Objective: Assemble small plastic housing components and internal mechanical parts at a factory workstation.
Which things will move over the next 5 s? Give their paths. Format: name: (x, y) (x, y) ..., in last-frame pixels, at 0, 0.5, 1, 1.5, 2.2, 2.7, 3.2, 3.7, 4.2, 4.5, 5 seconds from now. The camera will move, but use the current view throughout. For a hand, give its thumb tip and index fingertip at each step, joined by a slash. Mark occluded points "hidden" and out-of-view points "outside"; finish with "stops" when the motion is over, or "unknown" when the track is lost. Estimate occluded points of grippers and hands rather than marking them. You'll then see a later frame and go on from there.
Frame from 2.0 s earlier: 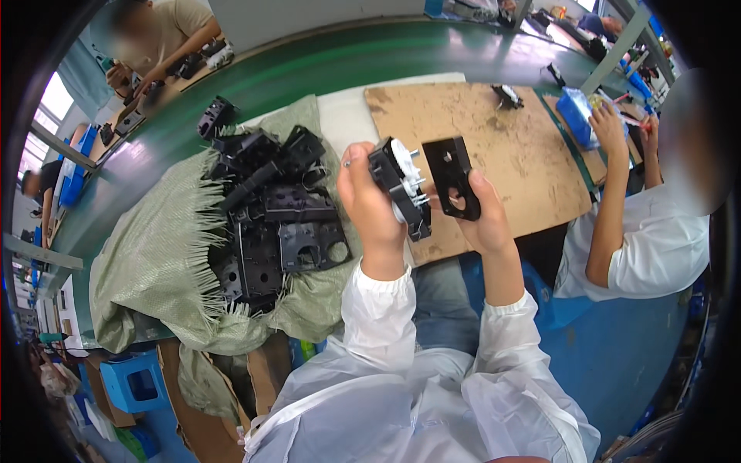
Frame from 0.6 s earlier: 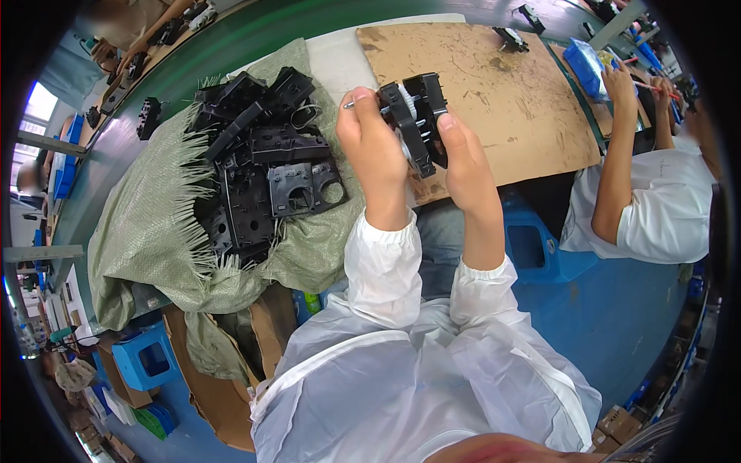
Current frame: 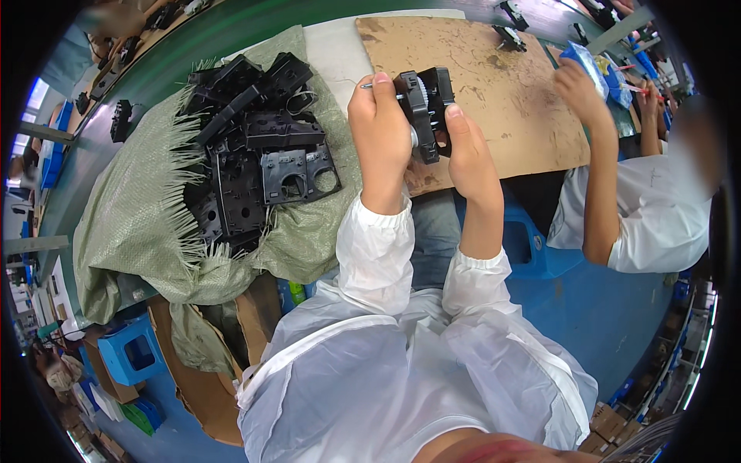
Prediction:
black housing half with white gears: (418, 116) (417, 123) (441, 132) (450, 110) (440, 117) outside (306, 2) stops
black plastic housing cover: (440, 106) (435, 120) (463, 133) (465, 118) (453, 118) outside outside stops
black plastic housing cover: (233, 80) (233, 80) (233, 80) (233, 80) (233, 80) (233, 80) (222, 86) (390, 59) (577, 135) (594, 165) (568, 168)
left hand: (382, 74)/(400, 86) (384, 83)/(404, 99) (414, 88)/(423, 82) (470, 148)/(453, 110) (453, 134)/(435, 94) (438, 110)/(410, 75) (415, 101)/(416, 91) (409, 88)/(410, 72) (524, 106)/(513, 110) (516, 104)/(505, 102) (521, 94)/(513, 90)
right hand: (453, 107)/(427, 118) (441, 118)/(420, 123) (474, 117)/(448, 102) (498, 122)/(494, 90) (486, 91)/(460, 75) outside (248, 78)/(241, 63) (423, 55)/(411, 39) (585, 156)/(555, 124) (592, 179)/(579, 145) (564, 194)/(575, 157)

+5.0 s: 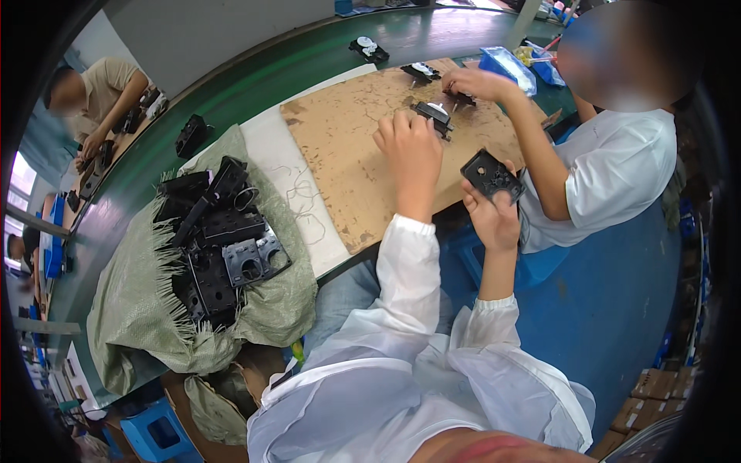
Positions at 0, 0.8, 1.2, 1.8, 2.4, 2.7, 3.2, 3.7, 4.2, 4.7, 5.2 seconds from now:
black plastic housing cover: (492, 177) (378, 171) (380, 173) (387, 178) (383, 182) (385, 182) (395, 156) (362, 150) (303, 78) (276, 87) (232, 105)
black housing half with white gears: (432, 117) (358, 178) (366, 181) (371, 183) (373, 186) (378, 185) (387, 155) (357, 152) (306, 86) (279, 94) (236, 110)
black plastic housing cover: (229, 177) (229, 177) (229, 177) (229, 177) (229, 177) (229, 177) (229, 177) (229, 177) (229, 177) (229, 177) (242, 149)
left hand: (430, 125)/(423, 124) (314, 148)/(348, 146) (324, 145)/(354, 158) (333, 144)/(362, 159) (338, 146)/(363, 159) (351, 147)/(371, 151) (417, 178)/(399, 142) (396, 168)/(377, 140) (302, 164)/(281, 149) (307, 158)/(310, 149) (312, 168)/(319, 160)
right hand: (498, 203)/(502, 161) (397, 192)/(390, 131) (402, 188)/(392, 133) (424, 170)/(394, 141) (411, 172)/(391, 148) (409, 178)/(400, 145) (451, 135)/(443, 105) (408, 112)/(389, 102) (321, 54)/(322, 59) (257, 112)/(251, 98) (271, 152)/(256, 116)

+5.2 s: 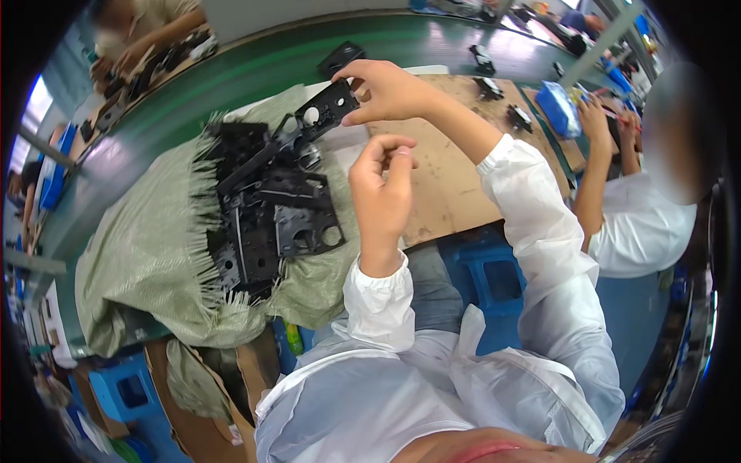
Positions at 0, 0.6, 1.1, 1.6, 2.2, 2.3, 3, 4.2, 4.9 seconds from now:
black plastic housing cover: (328, 109) (527, 177) (520, 187) (509, 189) (470, 194) (470, 194) (466, 191) (455, 190) (452, 191)
black housing half with white gears: (487, 88) (487, 88) (478, 93) (466, 155) (437, 190) (438, 190) (441, 189) (433, 190) (432, 189)
left hand: (406, 151)/(413, 145) (478, 94)/(468, 90) (472, 97)/(465, 97) (449, 148)/(439, 151) (407, 141)/(416, 153) (409, 141)/(417, 153) (418, 145)/(424, 154) (413, 148)/(418, 157) (413, 154)/(415, 163)
right hand: (349, 122)/(339, 81) (514, 178)/(537, 162) (505, 188)/(528, 173) (525, 181)/(501, 167) (478, 165)/(453, 148) (478, 165)/(453, 148) (471, 163)/(449, 164) (459, 162)/(439, 167) (453, 163)/(434, 169)

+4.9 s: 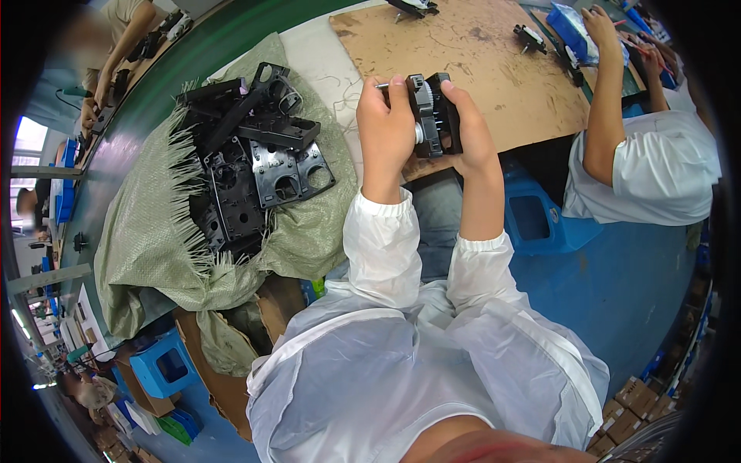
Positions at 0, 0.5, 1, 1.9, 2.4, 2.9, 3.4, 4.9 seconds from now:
black plastic housing cover: (446, 113) (442, 110) (438, 106) outside outside (266, 11) stops
black housing half with white gears: (424, 115) (424, 112) (427, 106) outside (319, 3) (270, 16) stops
black plastic housing cover: (213, 94) (213, 94) (213, 94) (213, 94) (196, 63) (537, 46) (541, 104) (458, 101)
black housing half with white gears: (529, 38) (529, 38) (529, 38) (529, 38) (529, 38) (529, 38) (529, 38) (409, 101)
left hand: (397, 79)/(403, 89) (396, 76)/(401, 88) (409, 75)/(400, 63) (425, 82)/(411, 66) (400, 77)/(398, 69) (439, 46)/(431, 43) (455, 40)/(439, 36) (367, 53)/(393, 58)
right hand: (445, 83)/(425, 93) (444, 84)/(421, 94) (442, 83)/(434, 78) (323, 5)/outside (221, 66)/(213, 56) (559, 55)/(536, 31) (568, 116)/(532, 78) (462, 108)/(425, 87)

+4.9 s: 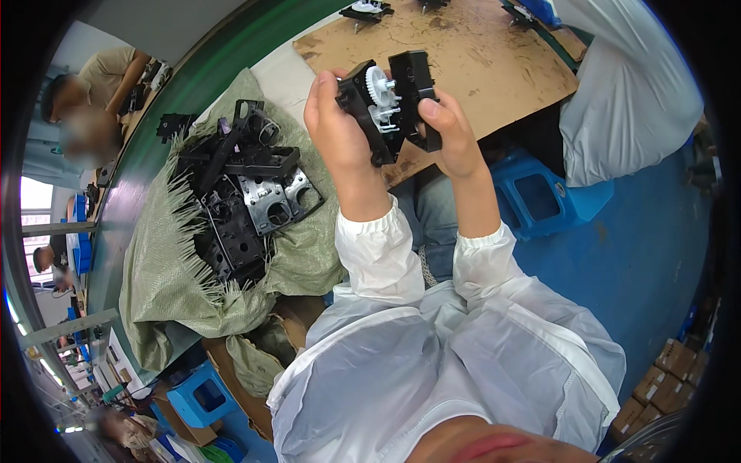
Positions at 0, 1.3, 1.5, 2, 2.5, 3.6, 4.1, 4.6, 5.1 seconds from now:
black plastic housing cover: (417, 98) (408, 109) (407, 109) (404, 112) (409, 105) (417, 97) (423, 102) (412, 103) (435, 71)
black housing half with white gears: (370, 110) (378, 121) (378, 121) (377, 121) (378, 114) (389, 108) (401, 108) (398, 104) (416, 64)
left hand: (321, 73)/(348, 72) (341, 75)/(342, 75) (341, 71)/(346, 69) (339, 74)/(346, 71) (338, 73)/(346, 70) (351, 73)/(355, 75) (368, 73)/(370, 77) (360, 79)/(362, 83) (431, 99)/(406, 73)
right hand: (422, 104)/(387, 91) (410, 115)/(388, 79) (412, 115)/(391, 81) (408, 117)/(387, 81) (413, 109)/(386, 86) (422, 94)/(386, 92) (438, 90)/(395, 102) (418, 104)/(396, 101) (467, 76)/(438, 53)

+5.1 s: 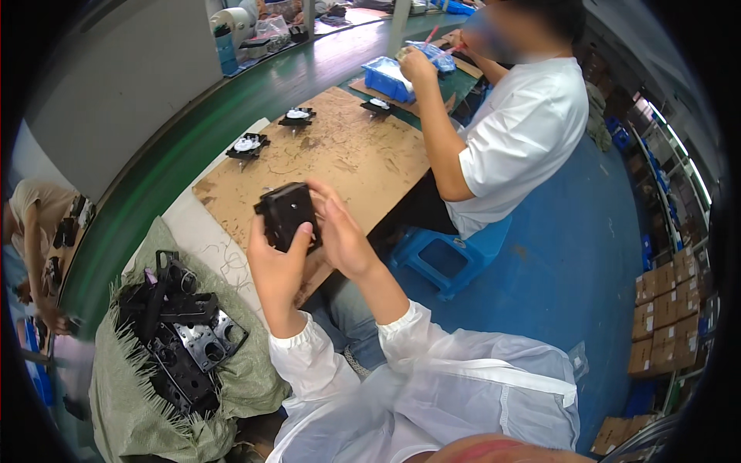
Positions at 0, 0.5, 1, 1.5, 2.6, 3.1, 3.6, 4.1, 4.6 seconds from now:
black plastic housing cover: (293, 216) (276, 234) (134, 203) (98, 289) stops
black housing half with white gears: (278, 215) (269, 231) (136, 210) (101, 291) stops
black plastic housing cover: (185, 309) (185, 309) (185, 309) (185, 309) (184, 250) (236, 177) (405, 164) (433, 186) (407, 171)
black housing half with white gears: (376, 106) (376, 106) (376, 106) (376, 106) (376, 106) (376, 106) (376, 106) (376, 106) (317, 180)
black plastic housing cover: hidden hidden hidden hidden (163, 245) (216, 213) stops
black plastic housing cover: hidden hidden hidden hidden (207, 265) (242, 231) stops
left hand: (307, 226)/(284, 207) (317, 243)/(297, 222) (245, 224)/(231, 225) (229, 259)/(256, 262) (275, 300)/(282, 309) (272, 242)/(280, 265) (326, 180)/(318, 185) (336, 156)/(327, 160) (299, 190)/(298, 196)
right hand: (330, 197)/(305, 182) (340, 194)/(315, 189) (207, 102)/(205, 114) (164, 204)/(153, 181) (206, 276)/(173, 242) (235, 174)/(227, 184) (414, 177)/(388, 146) (422, 201)/(428, 167) (441, 173)/(417, 140)

